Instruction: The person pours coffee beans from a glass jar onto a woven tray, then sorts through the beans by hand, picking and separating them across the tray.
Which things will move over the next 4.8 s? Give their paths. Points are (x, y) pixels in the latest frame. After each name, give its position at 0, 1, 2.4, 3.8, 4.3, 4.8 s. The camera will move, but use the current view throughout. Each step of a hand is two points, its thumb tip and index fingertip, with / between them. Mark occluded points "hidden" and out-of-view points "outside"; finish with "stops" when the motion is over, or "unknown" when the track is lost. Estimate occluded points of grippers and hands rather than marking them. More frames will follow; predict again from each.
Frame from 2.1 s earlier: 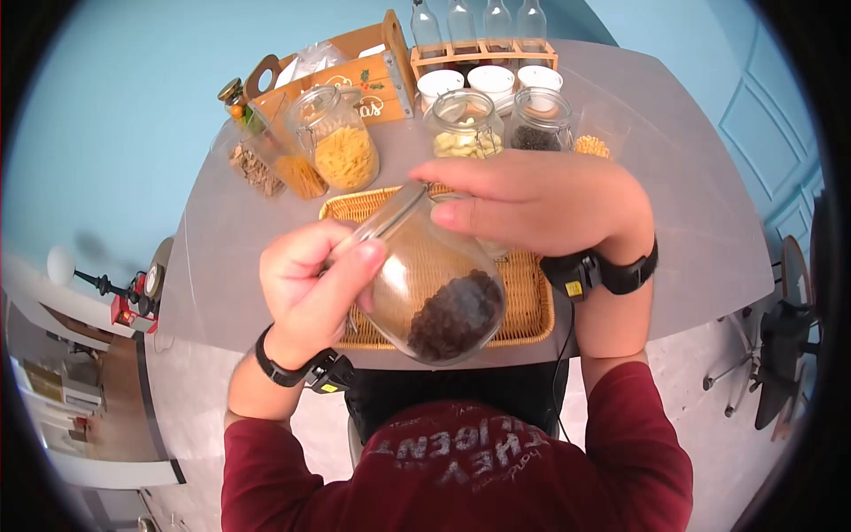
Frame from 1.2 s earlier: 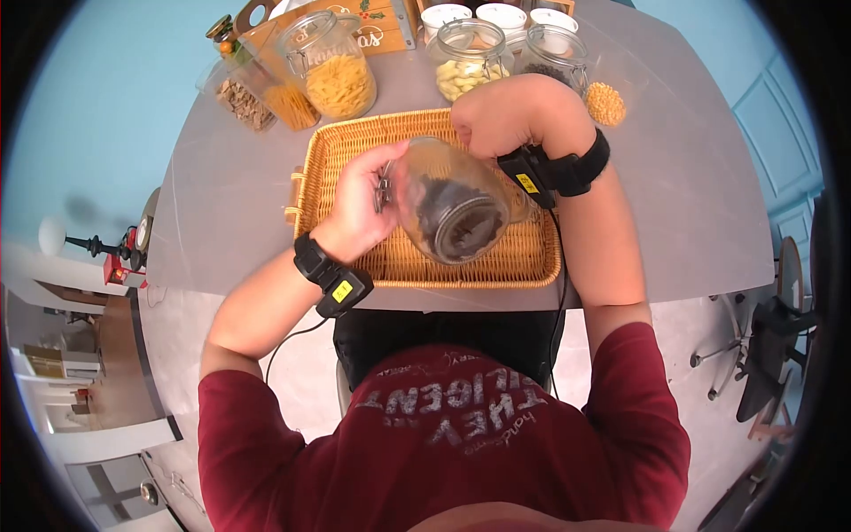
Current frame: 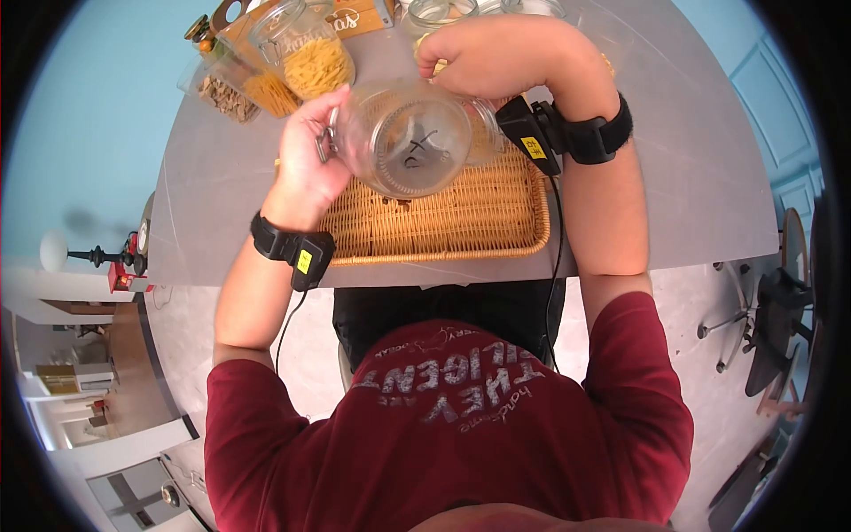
glass clip-top coffee jar: (403, 137) (373, 43) (375, 49) stops
left hand: (339, 88)/(354, 89) (394, 7)/(366, 21) (357, 117)/(354, 126) (332, 121)/(336, 124) (332, 125)/(339, 127) (329, 117)/(339, 123)
right hand: (457, 80)/(460, 91) outside/(470, 16) (391, 137)/(396, 106) (375, 121)/(376, 121) (352, 113)/(352, 113) (338, 114)/(340, 112)

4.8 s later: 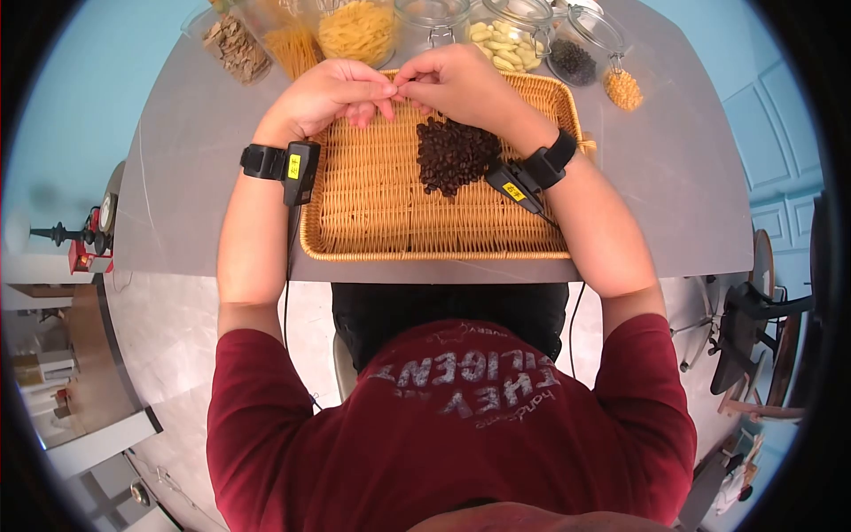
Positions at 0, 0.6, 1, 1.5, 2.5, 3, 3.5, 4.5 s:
left hand: (390, 89)/(396, 97) (386, 90)/(389, 95) (385, 50)/(387, 57) (424, 5)/(411, 10) (379, 91)/(379, 104) (380, 97)/(383, 107) stops
right hand: (402, 88)/(400, 86) (402, 89)/(398, 85) (429, 83)/(426, 81) (432, 82)/(429, 79) outside (431, 16)/(428, 10) (452, 149)/(443, 124) (442, 123)/(439, 121)

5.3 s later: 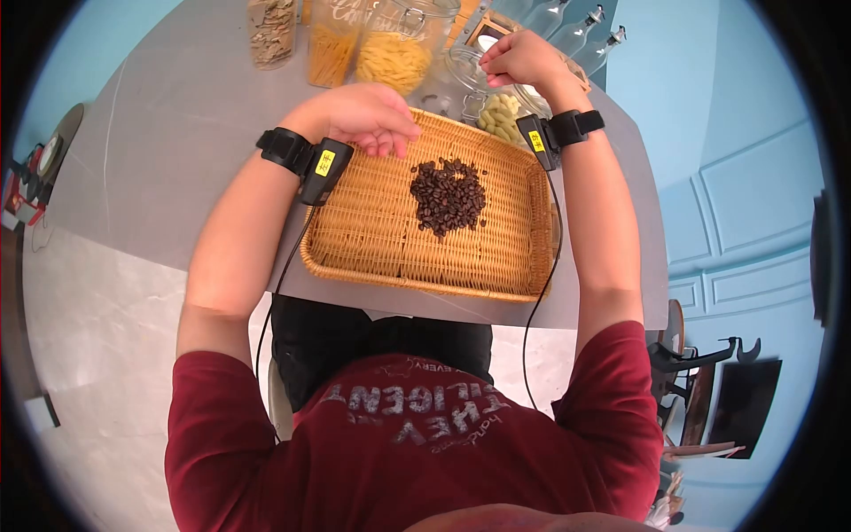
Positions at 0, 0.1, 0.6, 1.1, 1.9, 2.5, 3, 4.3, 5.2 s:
right hand: (486, 67)/(484, 64) (485, 67)/(481, 65) (480, 63)/(478, 61) (472, 100)/(471, 97) (453, 180)/(450, 163) (459, 172)/(458, 170) (457, 156)/(449, 158) (512, 24)/(533, 50) (450, 201)/(456, 155)

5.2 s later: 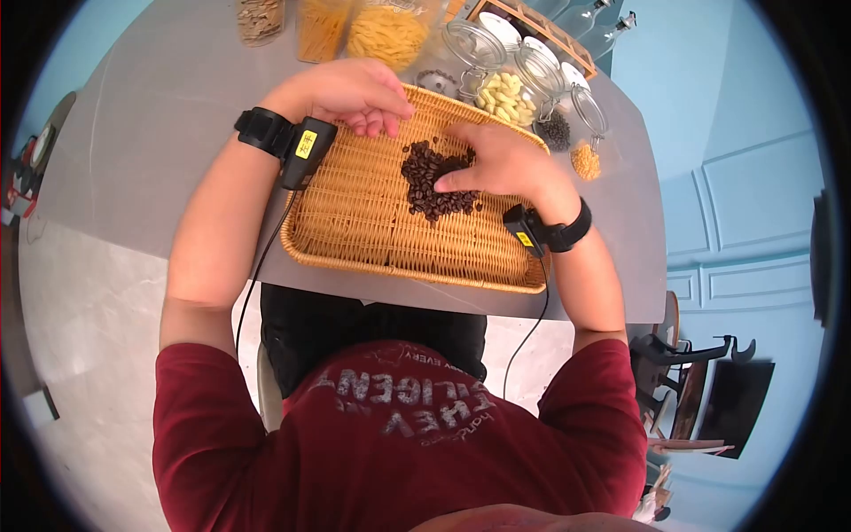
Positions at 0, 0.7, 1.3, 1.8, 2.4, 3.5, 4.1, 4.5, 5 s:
right hand: (444, 184)/(452, 135) (451, 174)/(446, 165) (473, 133)/(463, 129) (459, 108)/(480, 127) (506, 50)/(534, 82) (526, 8)/(525, 23) (474, 137)/(471, 132) (471, 143)/(468, 144) (466, 149)/(464, 150)

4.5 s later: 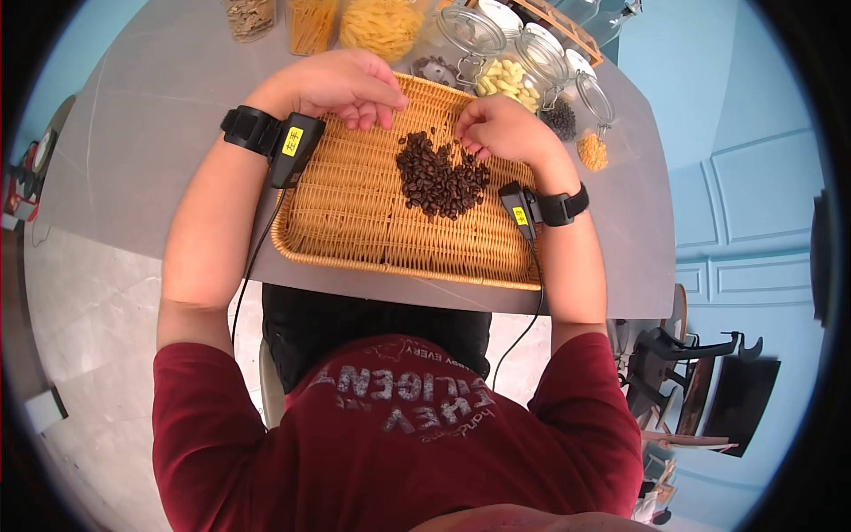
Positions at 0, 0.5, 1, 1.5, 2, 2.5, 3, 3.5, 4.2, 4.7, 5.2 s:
right hand: (471, 133)/(467, 134) (464, 140)/(463, 141) (456, 125)/(454, 124) (432, 128)/(426, 126) (383, 175)/(396, 136) (383, 160)/(402, 149) (439, 92)/(466, 114) (446, 93)/(460, 111) (493, 29)/(524, 60) outside/(524, 0) outside

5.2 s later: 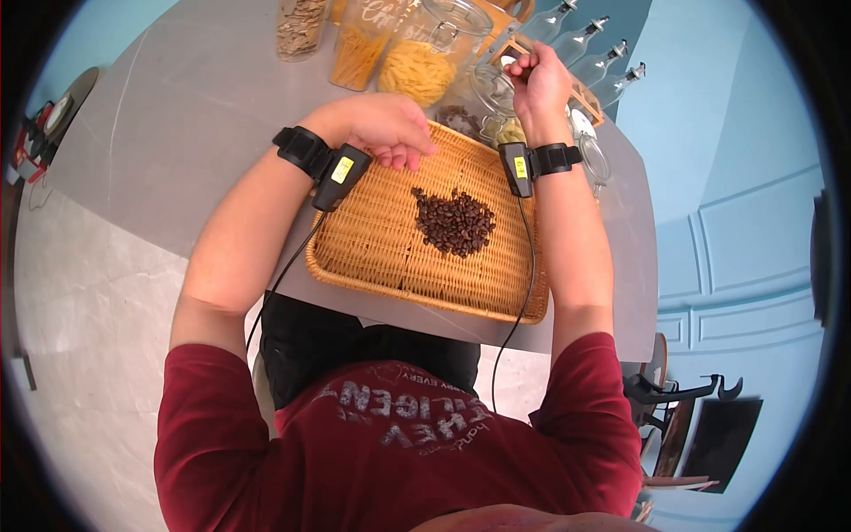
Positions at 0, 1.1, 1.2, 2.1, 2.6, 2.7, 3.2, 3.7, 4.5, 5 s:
pile of coffee beans: (453, 222) (447, 221) (448, 222) (454, 224) (454, 224) (454, 224) (454, 224) (454, 224) (454, 224) (438, 214)
right hand: (536, 45)/(531, 53) (449, 233)/(464, 199) (455, 225)/(461, 194) (492, 172)/(501, 184) (506, 141)/(529, 166) (531, 109)/(550, 138) (546, 50)/(545, 63) (514, 110)/(502, 115) (481, 236)/(470, 241) (428, 237)/(448, 192)

